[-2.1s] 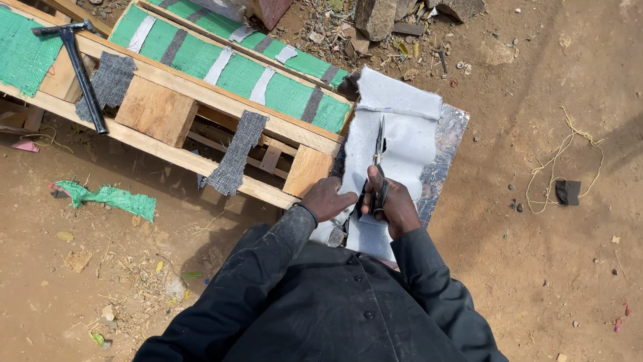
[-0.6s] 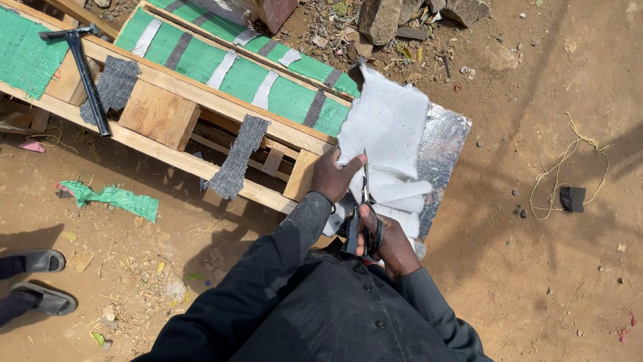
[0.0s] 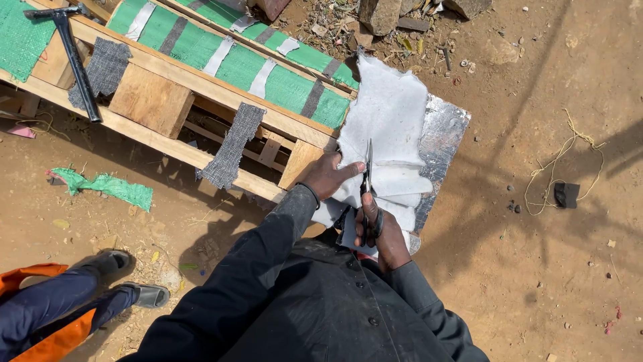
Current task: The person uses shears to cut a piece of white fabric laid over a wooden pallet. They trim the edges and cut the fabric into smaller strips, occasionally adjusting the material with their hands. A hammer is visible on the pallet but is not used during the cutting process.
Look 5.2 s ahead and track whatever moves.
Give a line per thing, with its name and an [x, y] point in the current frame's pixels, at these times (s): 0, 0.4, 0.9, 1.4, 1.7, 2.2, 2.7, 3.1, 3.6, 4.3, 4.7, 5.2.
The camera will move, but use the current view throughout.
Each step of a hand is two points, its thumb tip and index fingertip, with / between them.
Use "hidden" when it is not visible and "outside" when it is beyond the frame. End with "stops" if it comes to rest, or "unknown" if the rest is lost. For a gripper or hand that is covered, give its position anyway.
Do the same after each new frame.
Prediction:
black-handled shears: [368, 189] [365, 198] [365, 205] [364, 202] [374, 213] [368, 207] [363, 198] [365, 190] [364, 176] [363, 186] [365, 172] [363, 178]
left hand: [362, 166]/[339, 176] [361, 165]/[348, 164] [361, 165]/[341, 162] [347, 161]/[329, 148] [360, 147]/[335, 141] [361, 148]/[334, 152] [360, 140]/[335, 152] [369, 139]/[343, 151] [355, 156]/[338, 162] [356, 153]/[342, 159] [356, 150]/[336, 155] [365, 151]/[344, 154]
right hand: [366, 194]/[356, 223] [356, 207]/[354, 232] [362, 209]/[351, 237] [361, 212]/[361, 238] [364, 229]/[372, 253] [362, 221]/[361, 245] [362, 207]/[350, 236] [363, 196]/[350, 228] [358, 179]/[349, 213] [357, 192]/[346, 225] [361, 176]/[352, 212] [354, 184]/[350, 213]

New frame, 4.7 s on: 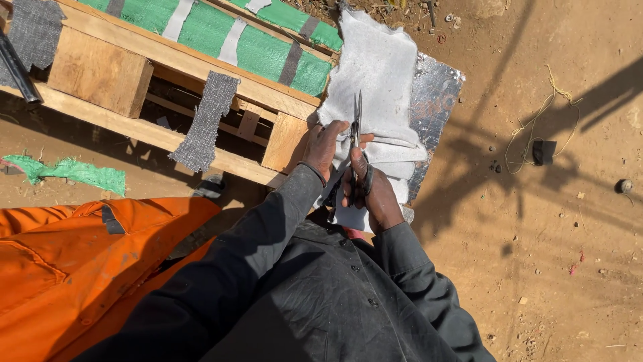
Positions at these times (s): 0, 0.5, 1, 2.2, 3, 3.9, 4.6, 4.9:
black-handled shears: [357, 144] [355, 151] [355, 140] [352, 148] [349, 170] [381, 162] [361, 198] [356, 192]
left hand: [346, 120]/[323, 126] [355, 120]/[331, 124] [363, 116]/[338, 120] [330, 117]/[313, 105] [349, 105]/[328, 97] [319, 174]/[305, 170] [334, 129]/[321, 125] [335, 141]/[323, 144]
right hand: [353, 149]/[344, 187] [346, 158]/[343, 188] [351, 145]/[345, 180] [341, 157]/[338, 184] [336, 191]/[343, 216] [374, 188]/[391, 179] [356, 210]/[365, 238] [349, 203]/[354, 229]

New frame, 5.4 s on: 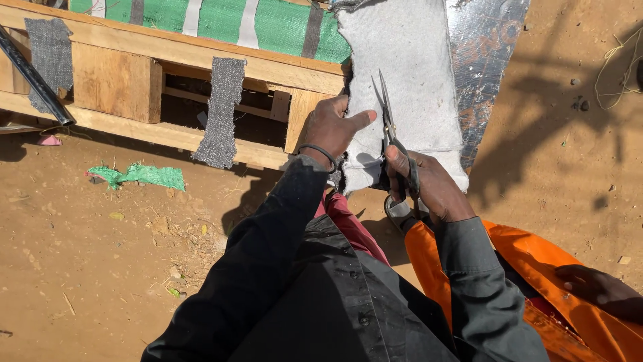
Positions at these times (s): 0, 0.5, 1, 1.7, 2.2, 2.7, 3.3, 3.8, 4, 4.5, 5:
black-handled shears: [392, 139] [389, 134] [383, 134] [384, 133] [381, 134] [380, 132] [390, 131] [391, 122] [391, 117] [391, 117] [393, 112]
large white fabric piece: [404, 80] [408, 102] [403, 99] [400, 96] [397, 93] [396, 91] [403, 89] stops
left hand: [368, 114]/[362, 117] [374, 113]/[339, 112] [366, 112]/[360, 113] [366, 113]/[359, 116] [362, 113]/[355, 117] [364, 114]/[356, 118] [362, 114]/[354, 115] [355, 79]/[352, 94] [356, 83]/[353, 95] [357, 91]/[353, 105] [356, 96]/[351, 105]
right hand: [387, 146]/[389, 180] [379, 153]/[397, 184] [371, 154]/[384, 180] [369, 152]/[387, 180] [367, 153]/[385, 181] [368, 153]/[380, 181] [375, 150]/[391, 181] [380, 137]/[388, 173] [380, 131]/[388, 168] [379, 129]/[387, 165] [378, 131]/[394, 164]

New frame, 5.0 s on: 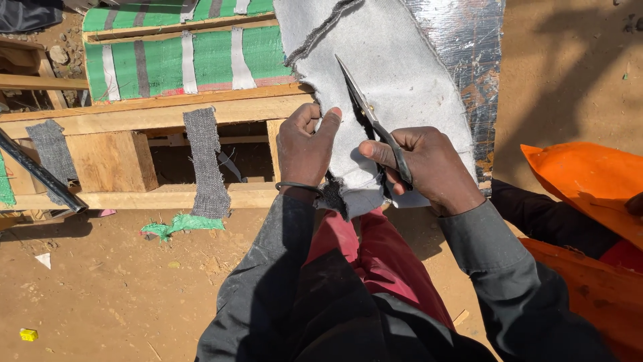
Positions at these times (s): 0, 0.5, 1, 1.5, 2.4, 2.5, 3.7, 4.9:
black-handled shears: [372, 119] [370, 120] [360, 103] [354, 91] [330, 73] [324, 72] [305, 2] outside
large white fabric piece: [384, 85] [379, 82] [378, 80] [380, 81] [377, 75] [374, 76] [383, 95] [406, 52]
long white fabric strip: hidden hidden hidden hidden hidden hidden [323, 127] [298, 124]
left hand: [332, 110]/[331, 120] [307, 50]/[288, 59] [318, 52]/[299, 58] [310, 62]/[308, 67] [292, 25]/[290, 28] [287, 17]/[287, 20] outside outside
right hand: [359, 145]/[390, 175] [357, 148]/[396, 177] [351, 134]/[383, 159] [342, 113]/[371, 146] [321, 105]/[355, 131] [314, 106]/[351, 132] [303, 34]/[336, 74] [250, 71]/[262, 49]

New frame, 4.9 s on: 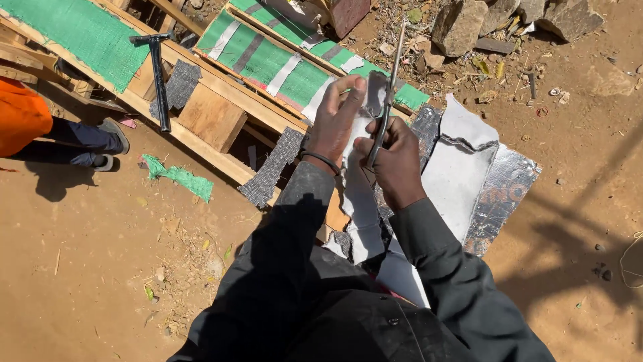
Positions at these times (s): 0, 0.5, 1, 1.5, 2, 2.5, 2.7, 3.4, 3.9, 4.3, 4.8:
black-handled shears: [387, 106] [356, 99] [289, 140] [256, 118] [246, 108] [291, 128] [351, 162] [514, 251] [468, 297] [458, 314] outside
large white fabric piece: [449, 191] [449, 191] [449, 191] [449, 191] [449, 191] [449, 191] [449, 191] [437, 217] [421, 206] [427, 230] [417, 281]
long white fabric strip: [359, 186] [280, 157] [244, 151] [248, 151] [252, 158] [253, 158] [246, 154] [226, 147] stops
short white fabric strip: hidden hidden [252, 97] [256, 92] [233, 87] [240, 91] stops
left hand: [363, 84]/[358, 86] [263, 151]/[259, 155] [208, 86]/[203, 85] [212, 107]/[211, 94] [222, 119]/[206, 103] [231, 127]/[211, 107] [225, 127]/[204, 104] [390, 243]/[378, 250] [392, 283]/[363, 260] [394, 322]/[392, 297] [386, 344]/[395, 296]
right hand: [355, 139]/[369, 132] [333, 127]/[348, 124] [280, 168]/[303, 171] [269, 149]/[278, 126] [268, 133]/[264, 105] [311, 143]/[313, 133] [357, 198]/[352, 190] [472, 272]/[490, 279] [443, 320]/[450, 311] [427, 333]/[434, 325] outside

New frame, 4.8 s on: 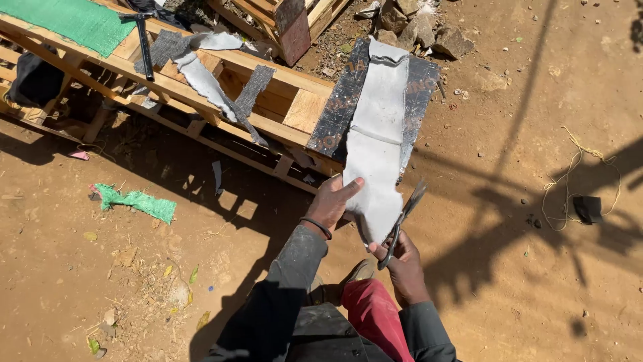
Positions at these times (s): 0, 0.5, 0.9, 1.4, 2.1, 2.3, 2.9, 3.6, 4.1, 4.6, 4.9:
black-handled shears: [400, 223] [415, 163] [401, 125] [392, 80] [403, 65] [399, 89] [374, 153] [352, 167] [357, 163] [355, 154] [352, 151]
large white fabric piece: [377, 146] [384, 117] [372, 89] [372, 6] [375, 71] [372, 77] [370, 95] [367, 85] [371, 95] [373, 95] [370, 84]
left hand: [361, 181]/[363, 166] [360, 96]/[359, 83] [336, 12]/[332, 5] outside [363, 108]/[355, 83] [360, 126]/[354, 112] [343, 138]/[324, 118] [342, 137]/[339, 150] [355, 138]/[332, 150] [360, 142]/[352, 149] [353, 134]/[356, 143]
right hand: [372, 243]/[377, 229] [386, 181]/[398, 174] [381, 149]/[396, 143] [376, 100]/[389, 102] [396, 94]/[410, 78] [384, 112]/[404, 107] [365, 164]/[362, 178] [344, 167]/[342, 190] [353, 161]/[346, 188] [348, 152]/[341, 186] [343, 149]/[341, 180]

